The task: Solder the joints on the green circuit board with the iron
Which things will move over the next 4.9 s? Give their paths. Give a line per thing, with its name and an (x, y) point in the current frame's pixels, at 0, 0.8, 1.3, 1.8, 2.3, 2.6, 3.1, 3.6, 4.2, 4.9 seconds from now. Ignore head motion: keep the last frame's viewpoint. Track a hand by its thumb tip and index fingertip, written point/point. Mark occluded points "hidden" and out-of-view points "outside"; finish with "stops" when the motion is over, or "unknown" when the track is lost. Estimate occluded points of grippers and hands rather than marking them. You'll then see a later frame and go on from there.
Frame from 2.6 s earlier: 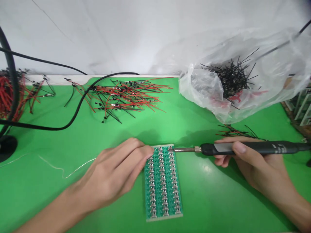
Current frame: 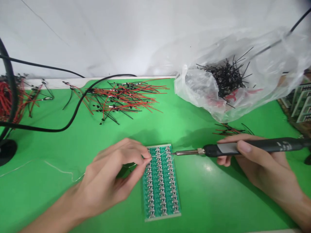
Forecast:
black soldering iron: (240, 148) (239, 145) (239, 144) (238, 143) (239, 143) (239, 143) (237, 142) (238, 139) (243, 142) (241, 144)
thin silver solder wire: (72, 176) (76, 174) (77, 174) (74, 173) (64, 172) (70, 169) (65, 171) (68, 174) (65, 175) (71, 176)
left hand: (144, 164)/(147, 165) (151, 162)/(154, 161) (151, 161)/(157, 153) (149, 160)/(154, 151) (144, 155)/(149, 152) (138, 154)/(148, 150) (140, 154)/(147, 153) (141, 157)/(149, 156) (142, 160)/(149, 155) (142, 164)/(152, 158)
right hand: (235, 143)/(221, 143) (231, 140)/(219, 142) (229, 139)/(217, 141) (228, 137)/(216, 142) (232, 138)/(220, 144) (230, 137)/(218, 142) (229, 135)/(218, 143) (231, 130)/(223, 145) (238, 139)/(223, 140) (234, 140)/(225, 139)

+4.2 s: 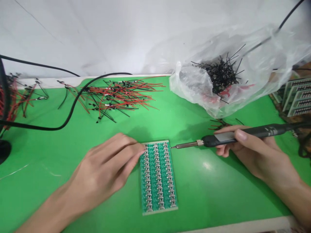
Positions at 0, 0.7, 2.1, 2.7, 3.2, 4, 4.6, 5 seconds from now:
black soldering iron: (236, 136) (234, 138) (231, 137) stops
thin silver solder wire: (61, 172) (67, 173) (67, 168) (69, 168) (70, 169) (64, 175) (59, 180) (58, 177)
left hand: (139, 156)/(145, 151) (139, 160)/(148, 154) (141, 163)/(148, 156) (141, 165)/(154, 158) (140, 166)/(155, 152) unknown
right hand: (231, 133)/(217, 135) (227, 134)/(219, 133) (226, 134)/(216, 133) (224, 132)/(215, 136) (222, 130)/(214, 137) (223, 130)/(215, 138) (227, 130)/(216, 136) (224, 130)/(213, 136)

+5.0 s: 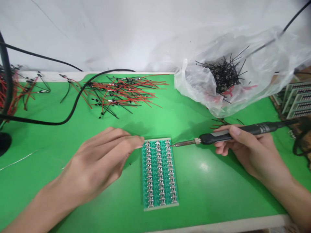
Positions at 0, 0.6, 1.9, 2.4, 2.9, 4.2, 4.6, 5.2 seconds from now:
black soldering iron: (233, 133) (231, 132) (231, 139) (231, 140) (231, 141) (234, 141) (253, 146) (241, 149)
thin silver solder wire: (63, 168) (66, 160) (65, 161) (65, 161) (64, 162) (64, 163) (57, 163) (47, 164)
left hand: (125, 149)/(145, 144) (133, 149)/(146, 146) (138, 157)/(149, 154) (137, 157)/(149, 153) (137, 157)/(149, 154) (140, 160)/(148, 154) unknown
right hand: (226, 128)/(215, 135) (225, 125)/(217, 137) (226, 135)/(215, 137) (227, 137)/(216, 138) (227, 137)/(216, 138) (231, 135)/(219, 138) (248, 144)/(234, 139) (236, 145)/(223, 143)

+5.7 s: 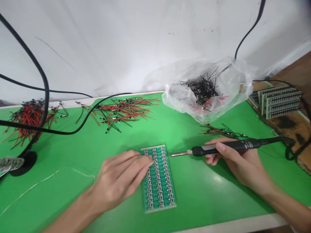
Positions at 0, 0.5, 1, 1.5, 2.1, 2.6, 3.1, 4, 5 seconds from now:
thin silver solder wire: (70, 168) (75, 166) (76, 167) (78, 165) (74, 165) stops

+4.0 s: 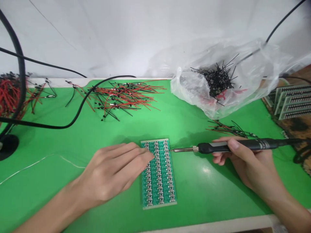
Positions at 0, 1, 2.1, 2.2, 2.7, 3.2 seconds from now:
black soldering iron: (229, 146) (230, 151) (228, 152) stops
left hand: (144, 163)/(150, 158) (144, 165)/(151, 159) (143, 168)/(152, 158) (144, 167)/(152, 158) (144, 171)/(153, 160) (145, 171)/(154, 160)
right hand: (226, 142)/(214, 143) (227, 149)/(214, 145) (222, 151)/(211, 146) stops

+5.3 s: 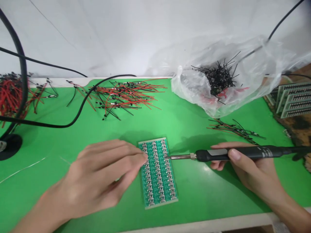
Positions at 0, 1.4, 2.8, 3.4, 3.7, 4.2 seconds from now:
black soldering iron: (229, 154) (227, 154) (233, 152) (235, 143) (232, 129) (223, 135)
thin silver solder wire: (61, 158) (65, 160) (65, 158) (60, 156) (60, 151) (62, 143)
green circuit board: (158, 172) (158, 172) (159, 170) (156, 158) stops
left hand: (140, 166)/(149, 162) (143, 170)/(151, 164) (146, 163)/(152, 156) (146, 153)/(152, 146) (143, 152)/(150, 147) (143, 156)/(150, 148)
right hand: (225, 152)/(214, 148) (223, 153)/(211, 148) (233, 149)/(220, 146) (235, 139)/(221, 140) (230, 125)/(217, 129) (219, 132)/(208, 132)

